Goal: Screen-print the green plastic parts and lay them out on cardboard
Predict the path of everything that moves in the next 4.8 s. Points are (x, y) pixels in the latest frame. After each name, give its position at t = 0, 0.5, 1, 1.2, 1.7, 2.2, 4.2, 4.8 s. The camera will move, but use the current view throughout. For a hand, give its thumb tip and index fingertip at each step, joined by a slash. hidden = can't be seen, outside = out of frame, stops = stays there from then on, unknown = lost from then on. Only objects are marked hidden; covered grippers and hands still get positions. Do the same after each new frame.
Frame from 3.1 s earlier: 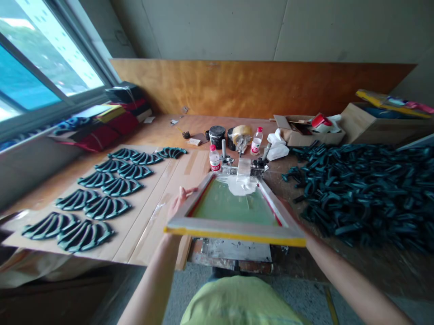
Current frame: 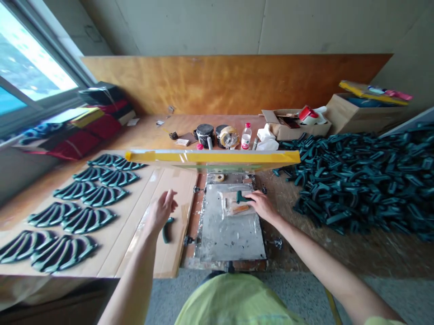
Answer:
screen-printing frame with yellow edge: (214, 161) (223, 208) (224, 222) (224, 223) (223, 224) (228, 184) (225, 209) (225, 221)
small ink-covered squeegee: (236, 182) (236, 182) (232, 187) (233, 204) (234, 199) hidden (239, 185) (232, 199)
curved green plastic handle: (244, 199) hidden hidden hidden hidden (154, 237) stops
left hand: (173, 191)/(177, 196) (169, 198)/(182, 198) (194, 224)/(191, 214) (193, 224)/(191, 216) (193, 223)/(191, 216) (167, 179)/(182, 179) (172, 199)/(184, 199) (194, 222)/(193, 215)
right hand: (249, 201)/(246, 197) (253, 189)/(251, 188) (234, 192)/(233, 190) (240, 202)/(237, 205) (234, 201)/(229, 198) (255, 175)/(256, 171) (252, 191)/(250, 185) (240, 200)/(236, 202)

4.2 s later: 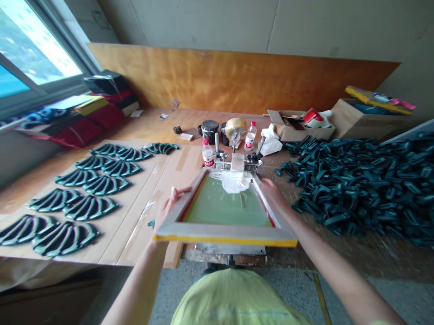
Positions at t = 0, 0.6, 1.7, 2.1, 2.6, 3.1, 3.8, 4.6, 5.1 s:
screen-printing frame with yellow edge: (228, 204) (226, 216) (233, 176) (208, 155) (208, 155) (208, 155) (228, 208) (227, 216) (227, 217)
small ink-covered squeegee: (243, 181) (236, 195) hidden hidden hidden hidden (244, 182) (235, 192) (239, 180)
curved green plastic handle: hidden hidden (238, 199) (212, 214) hidden hidden (147, 232) stops
curved green plastic handle: hidden hidden hidden hidden (296, 205) (248, 195) hidden hidden hidden
left hand: (180, 190)/(191, 191) (197, 215)/(196, 208) (173, 165)/(189, 170) (215, 210)/(221, 217) unknown
right hand: (255, 188)/(253, 182) (243, 196)/(239, 198) (256, 183)/(256, 179) (229, 217)/(225, 214) (295, 202)/(296, 201) (249, 200)/(249, 196) (258, 186)/(253, 186) (241, 195)/(240, 197) (234, 179)/(229, 166)

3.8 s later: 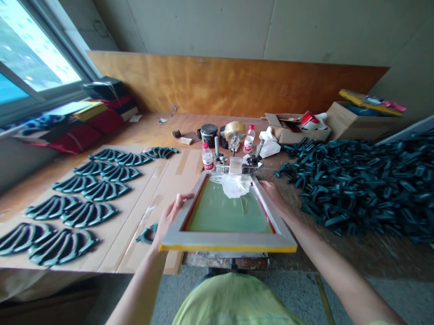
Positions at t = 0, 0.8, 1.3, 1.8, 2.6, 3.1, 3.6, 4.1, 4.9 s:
screen-printing frame with yellow edge: (229, 211) (228, 220) (228, 220) (234, 158) (235, 156) (235, 156) (230, 210) (228, 220) (227, 221)
small ink-covered squeegee: (244, 184) (236, 195) (240, 183) (240, 183) (240, 183) (240, 183) (240, 183) (232, 187) (234, 183)
curved green plastic handle: hidden hidden hidden (240, 201) hidden hidden (139, 247) stops
curved green plastic handle: hidden hidden hidden hidden (309, 206) (241, 201) hidden hidden hidden
left hand: (187, 203)/(194, 202) (198, 219)/(198, 214) (197, 217)/(194, 209) (173, 160)/(192, 163) unknown
right hand: (259, 188)/(253, 188) (242, 197)/(240, 200) (235, 182)/(230, 169) (246, 202)/(246, 195) (311, 207)/(312, 202) (245, 204)/(241, 202) (259, 185)/(254, 179) (239, 191)/(236, 191) (236, 188)/(231, 179)

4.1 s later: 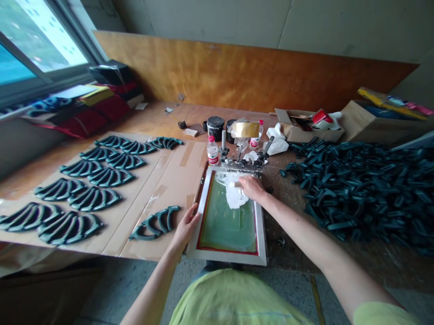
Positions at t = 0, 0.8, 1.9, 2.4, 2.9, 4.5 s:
screen-printing frame with yellow edge: (229, 216) (229, 217) (267, 151) stops
curved green plastic handle: (170, 216) (170, 216) (170, 216) (170, 216) (170, 218) (169, 157)
curved green plastic handle: (161, 220) (161, 220) (161, 220) (161, 220) (160, 221) (163, 157)
curved green plastic handle: (153, 226) (153, 226) (153, 226) (153, 226) (150, 226) (158, 157)
curved green plastic handle: (142, 235) (142, 235) (142, 235) (142, 235) (140, 234) (152, 157)
curved green plastic handle: hidden hidden (185, 219) (133, 249) (130, 245) (146, 158)
curved green plastic handle: hidden hidden hidden (309, 204) (261, 199) hidden
left hand: (200, 213)/(197, 205) (200, 211)/(196, 203) (187, 215)/(191, 222) (135, 240)/(149, 243) (163, 228)/(152, 231) (180, 159)/(179, 156)
right hand: (243, 188)/(240, 188) (241, 185)/(236, 176) (277, 205)/(274, 199) (305, 205)/(306, 199) (263, 201)/(260, 196) (244, 201)/(240, 199)

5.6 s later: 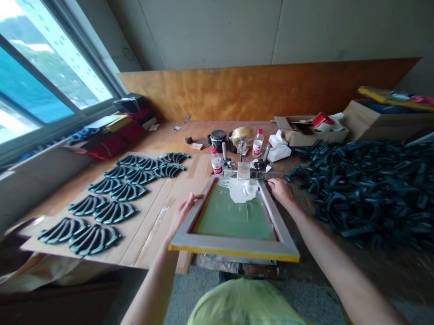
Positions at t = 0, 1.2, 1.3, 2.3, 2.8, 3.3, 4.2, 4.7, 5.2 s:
screen-printing frame with yellow edge: (236, 215) (234, 224) (234, 224) (227, 165) stops
small ink-covered squeegee: (250, 189) (243, 200) (241, 205) hidden hidden hidden hidden hidden hidden
heap of green plastic handles: (376, 191) (376, 191) (376, 191) (376, 191) (376, 191) (376, 191) (376, 201) (372, 199) (355, 204)
left hand: (195, 197)/(203, 197) (207, 216)/(205, 209) (207, 216)/(205, 209) (216, 196)/(221, 201) unknown
right hand: (267, 181)/(265, 181) (249, 203)/(245, 205) (248, 206)/(243, 207) (244, 210)/(246, 208) (309, 217)/(305, 213) (420, 247)/(415, 248) (406, 229)/(399, 228) (398, 221)/(395, 220) unknown

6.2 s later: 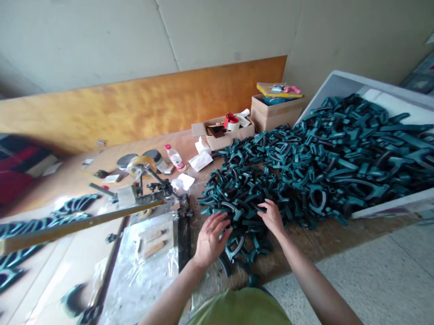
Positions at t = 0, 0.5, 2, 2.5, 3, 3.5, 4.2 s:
screen-printing frame with yellow edge: (85, 226) (85, 226) (22, 286) outside (37, 321) outside outside
small ink-covered squeegee: hidden hidden (149, 213) (138, 221) (139, 250) (136, 251) hidden
curved green plastic handle: hidden (258, 198) hidden hidden hidden hidden (147, 244)
heap of green plastic handles: (241, 208) (231, 211) (162, 236) stops
left hand: (230, 232)/(232, 223) (244, 274)/(248, 272) outside/(1, 279) (73, 303)/(91, 279) (72, 303)/(93, 281) (66, 305)/(87, 284) outside
right hand: (260, 212)/(258, 206) (252, 200)/(257, 191) (166, 212)/(170, 205) (138, 227)/(138, 223) (145, 249)/(136, 256) (136, 253)/(129, 256) (154, 237)/(156, 229)

